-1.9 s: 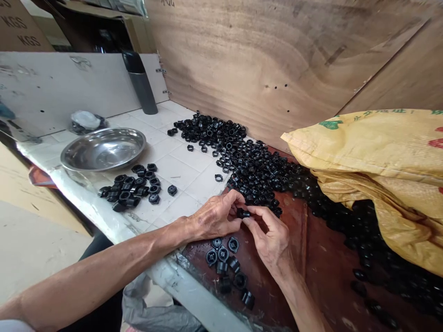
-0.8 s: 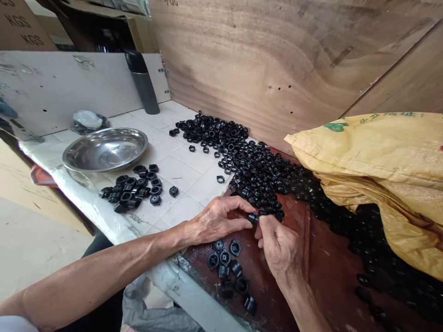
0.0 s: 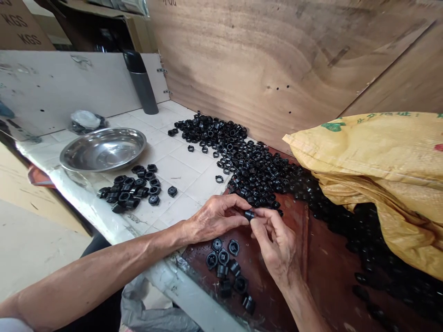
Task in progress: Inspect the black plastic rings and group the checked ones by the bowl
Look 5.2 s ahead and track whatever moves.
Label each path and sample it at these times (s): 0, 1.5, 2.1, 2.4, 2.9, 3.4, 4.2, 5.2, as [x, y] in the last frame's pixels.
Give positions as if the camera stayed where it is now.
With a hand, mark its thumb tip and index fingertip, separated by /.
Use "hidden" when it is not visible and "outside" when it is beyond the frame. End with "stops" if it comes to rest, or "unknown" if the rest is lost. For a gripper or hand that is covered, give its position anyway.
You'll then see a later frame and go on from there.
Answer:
black plastic ring: [249, 215] [227, 247] stops
black plastic ring: hidden [260, 216] [247, 216] [249, 216] [248, 218] [252, 219] [253, 216] [249, 215]
left hand: [250, 222]/[252, 212] [237, 212]/[241, 206] [236, 221]/[245, 207] [238, 224]/[247, 208] [242, 223]/[251, 213] [248, 224]/[257, 216] [252, 223]/[256, 215] [252, 220]/[254, 214]
right hand: [255, 219]/[252, 225] [257, 218]/[256, 210] [250, 220]/[245, 214] [251, 221]/[250, 212] [253, 221]/[250, 215] [256, 223]/[255, 217] [256, 220]/[252, 215] [253, 220]/[251, 223]

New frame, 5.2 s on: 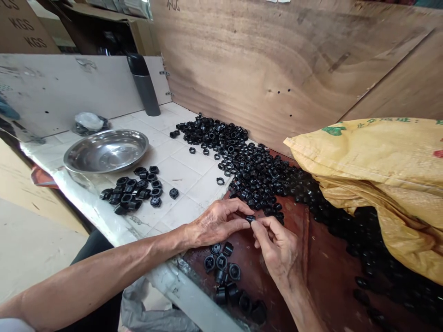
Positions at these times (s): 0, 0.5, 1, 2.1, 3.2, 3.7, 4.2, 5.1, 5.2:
black plastic ring: [250, 219] [246, 236] [245, 256] stops
black plastic ring: hidden hidden [266, 219] [255, 217] stops
left hand: [253, 223]/[255, 217] [245, 239]/[246, 235] [239, 204]/[241, 200] [252, 220]/[249, 206] [252, 216]/[252, 206] [256, 223]/[253, 209] [255, 226]/[256, 215] stops
right hand: [254, 223]/[252, 226] [251, 222]/[254, 237] [261, 223]/[265, 217] [254, 223]/[254, 215] [257, 223]/[255, 214] [259, 222]/[259, 213] [258, 224]/[255, 220] [258, 223]/[256, 226] [258, 223]/[256, 226]

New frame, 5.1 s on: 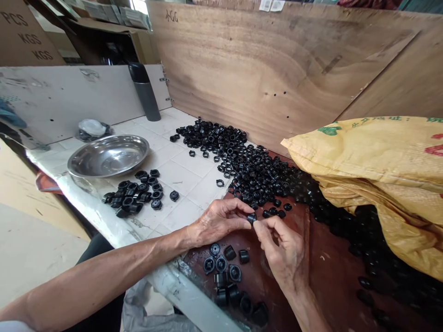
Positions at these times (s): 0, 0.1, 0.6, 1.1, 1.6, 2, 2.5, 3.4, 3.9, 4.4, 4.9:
black plastic ring: [251, 218] [252, 217] [243, 237] [239, 246] stops
left hand: [254, 224]/[253, 213] [254, 225]/[253, 214] [246, 240]/[245, 234] [244, 225]/[248, 215] [249, 228]/[249, 221] [249, 229]/[250, 220] [252, 220]/[244, 211] [257, 222]/[256, 213] [255, 225]/[256, 217] [256, 225]/[255, 215] [255, 220]/[252, 211]
right hand: [257, 223]/[255, 226] [257, 223]/[256, 226] [255, 220]/[257, 234] [256, 227]/[254, 220] [254, 216]/[254, 211] [255, 217]/[257, 213] [257, 218]/[259, 213] [259, 218]/[260, 208] [258, 220]/[254, 225] [261, 220]/[256, 231] [263, 221]/[258, 238]

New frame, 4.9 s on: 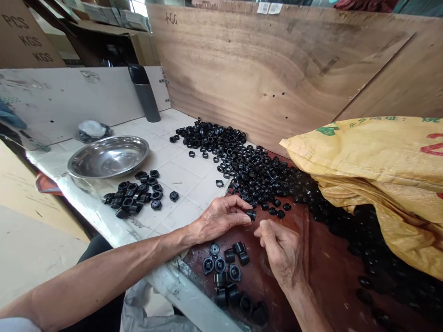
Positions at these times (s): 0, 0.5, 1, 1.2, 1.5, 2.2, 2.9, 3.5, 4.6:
black plastic ring: [251, 215] [251, 221] [254, 231] [250, 222] [250, 222] [225, 233] hidden hidden hidden
bunch of black plastic rings: [227, 279] [227, 279] [227, 279] [227, 279] [227, 279] [227, 279] [219, 251] [155, 198] [151, 197]
left hand: [254, 220]/[251, 211] [253, 228]/[255, 220] [251, 237]/[254, 230] [253, 231]/[251, 220] [252, 230]/[251, 220] [237, 246]/[237, 237] [262, 319]/[267, 287] [192, 220]/[198, 211] [246, 206]/[240, 180]
right hand: [262, 221]/[258, 238] [255, 220]/[255, 228] [257, 219]/[253, 238] [253, 226]/[254, 217] [250, 225]/[250, 232] [262, 220]/[263, 226] [272, 217]/[274, 221] [264, 221]/[266, 224] [259, 300]/[277, 260]

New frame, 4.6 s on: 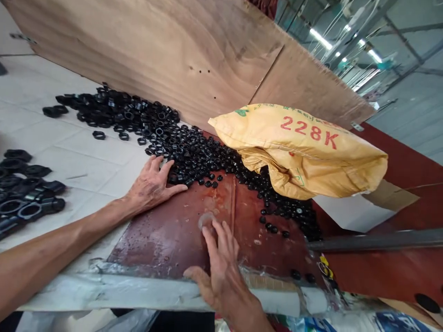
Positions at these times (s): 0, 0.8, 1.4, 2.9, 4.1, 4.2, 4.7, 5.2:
heap of black plastic rings: [190, 157] [190, 157] [194, 156] [187, 170] stops
left hand: [182, 184]/[173, 161] [185, 189]/[175, 162] [187, 194]/[177, 159] [155, 152]/[141, 139] [155, 153]/[151, 152] [159, 158]/[154, 157] [176, 231]/[174, 215] [168, 225]/[175, 216]
right hand: [195, 254]/[209, 219] [248, 212]/[267, 198] [215, 169]/[227, 152] [197, 188]/[201, 177] [202, 192]/[199, 186] [194, 202]/[191, 194] [189, 209]/[181, 205] [187, 208]/[184, 205]

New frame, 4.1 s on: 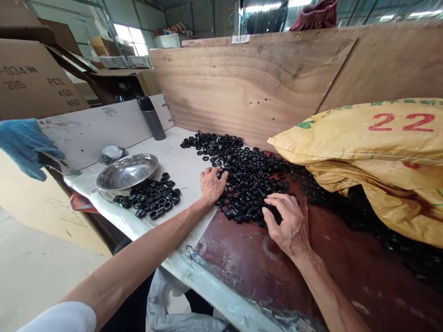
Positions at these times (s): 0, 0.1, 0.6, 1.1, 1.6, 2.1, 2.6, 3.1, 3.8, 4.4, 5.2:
black plastic ring: hidden hidden hidden [249, 223] [248, 220] [238, 220] [237, 221] [236, 223] [237, 225] [237, 221] [227, 250]
left hand: [226, 172]/[223, 172] [228, 176]/[224, 175] [242, 241]/[240, 226] [235, 234]/[241, 228] [234, 233]/[236, 226] [233, 224]/[233, 215] [234, 228]/[235, 218] [234, 230]/[235, 220] [235, 231]/[237, 222] [232, 225]/[233, 216] [228, 253]/[221, 246]
right hand: [265, 208]/[262, 202] [257, 217]/[254, 208] [253, 224]/[245, 219] [251, 223]/[249, 219] [242, 222]/[247, 216] [242, 221]/[241, 215] [240, 224]/[239, 216] [239, 223]/[237, 224] [242, 221]/[241, 216] [237, 227]/[240, 233] [237, 244]/[242, 248]

